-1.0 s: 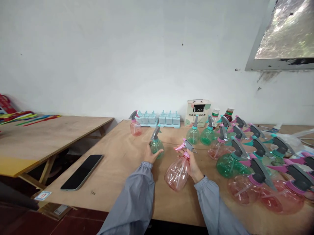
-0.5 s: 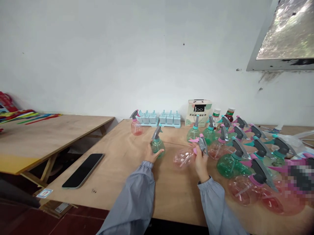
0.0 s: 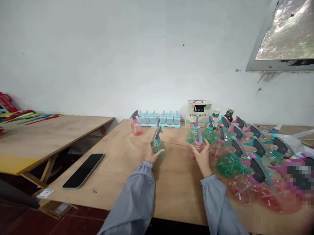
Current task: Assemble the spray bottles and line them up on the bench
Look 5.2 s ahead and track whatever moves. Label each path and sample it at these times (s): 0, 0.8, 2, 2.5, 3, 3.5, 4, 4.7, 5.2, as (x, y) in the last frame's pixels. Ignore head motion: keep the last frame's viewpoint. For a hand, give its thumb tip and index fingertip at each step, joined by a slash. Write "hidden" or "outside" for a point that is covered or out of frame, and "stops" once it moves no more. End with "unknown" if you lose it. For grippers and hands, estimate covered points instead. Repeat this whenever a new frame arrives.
green spray bottle: (158, 145) (160, 145) (178, 159) (183, 164) (186, 170) (182, 175) (182, 170) (201, 161) (206, 161)
pink spray bottle: (136, 125) (136, 125) hidden (157, 144) (159, 145) (159, 144) (160, 144) (159, 144) (168, 152)
right hand: (192, 145)/(203, 139) (192, 145)/(205, 140) (172, 157)/(181, 140) (183, 153)/(183, 147) (193, 147)/(185, 148) (189, 151)/(180, 153) (190, 151)/(185, 153) (200, 151)/(198, 148) (202, 152)/(205, 152)

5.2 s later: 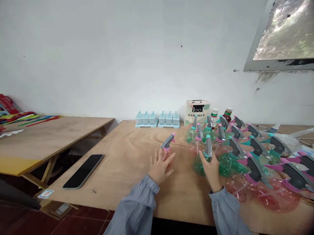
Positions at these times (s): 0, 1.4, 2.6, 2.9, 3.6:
pink spray bottle: (166, 153) (168, 157) (171, 166) (169, 164) (167, 161)
left hand: (171, 171)/(173, 154) (175, 150)/(172, 140) (174, 153)/(174, 148) (170, 149)/(171, 144) (167, 148)/(165, 145)

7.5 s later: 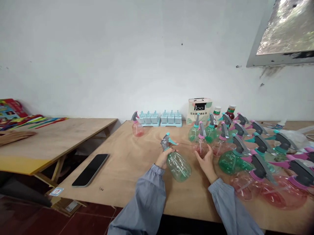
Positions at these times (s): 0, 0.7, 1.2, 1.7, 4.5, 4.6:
pink spray bottle: (201, 143) (201, 144) (198, 145) (193, 148) (175, 159) (173, 160)
green spray bottle: (177, 162) (131, 146) (131, 139) (131, 134) stops
green spray bottle: (194, 132) (194, 132) (194, 132) (194, 132) (198, 148) (198, 148)
left hand: (175, 149)/(175, 144) (132, 135)/(129, 131) unknown
right hand: (195, 152)/(207, 144) (194, 150)/(208, 144) (191, 154)/(203, 146) (187, 158)/(197, 150) (193, 156)/(207, 149) (193, 156)/(207, 149)

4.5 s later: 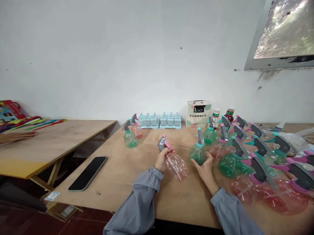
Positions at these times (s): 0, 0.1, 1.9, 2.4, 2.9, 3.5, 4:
pink spray bottle: (175, 162) (172, 163) (121, 146) stops
green spray bottle: (198, 151) (198, 150) (184, 161) (178, 166) (175, 169) (176, 165) (175, 161)
pink spray bottle: (249, 187) (249, 187) (249, 187) (228, 181) (211, 176) (200, 156) (200, 156)
left hand: (172, 148)/(172, 147) (172, 149)/(171, 146) (190, 157)/(182, 140) (182, 153)/(182, 147) (175, 155)/(180, 147) (173, 150)/(175, 146) (172, 147)/(171, 144)
right hand: (193, 159)/(207, 152) (192, 159)/(207, 152) (184, 174)/(188, 159) unknown

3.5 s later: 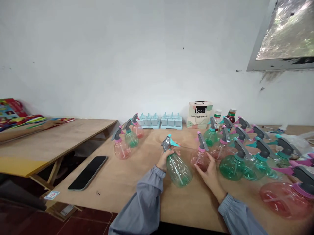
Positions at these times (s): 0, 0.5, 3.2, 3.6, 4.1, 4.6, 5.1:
green spray bottle: (177, 166) (176, 162) (148, 128) stops
pink spray bottle: (201, 157) (201, 157) (201, 158) (197, 160) (194, 162) (185, 161) (178, 159)
left hand: (174, 151)/(175, 146) (173, 148)/(172, 145) (154, 131)/(145, 126) (188, 150)/(183, 135) (197, 157)/(191, 142) (190, 154)/(181, 139) (179, 146)/(177, 143)
right hand: (196, 164)/(206, 153) (196, 164)/(207, 153) (196, 165)/(208, 154) (192, 168)/(202, 156) (190, 172)/(196, 158) (190, 174)/(191, 162) (217, 171)/(217, 170)

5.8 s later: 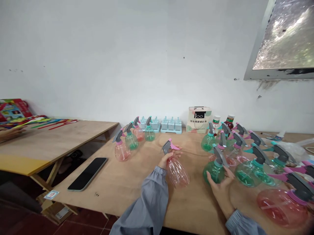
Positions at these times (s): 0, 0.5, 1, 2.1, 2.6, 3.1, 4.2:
pink spray bottle: (176, 168) (176, 168) (175, 167) (142, 146) (143, 140) (145, 138) (145, 138)
dark green spray bottle: (215, 170) (207, 169) (207, 168) (207, 168) (207, 168) (206, 169) (176, 169)
left hand: (174, 153)/(178, 146) (173, 153)/(174, 150) (171, 151)/(172, 149) (149, 137)/(142, 133) (147, 134)/(138, 132) (150, 133)/(139, 129) (173, 151)/(173, 148)
right hand: (208, 171)/(224, 167) (201, 171)/(216, 166) (201, 172)/(215, 165) (201, 172)/(215, 165) (202, 172)/(215, 164) (202, 173)/(214, 164) (212, 156)/(229, 152)

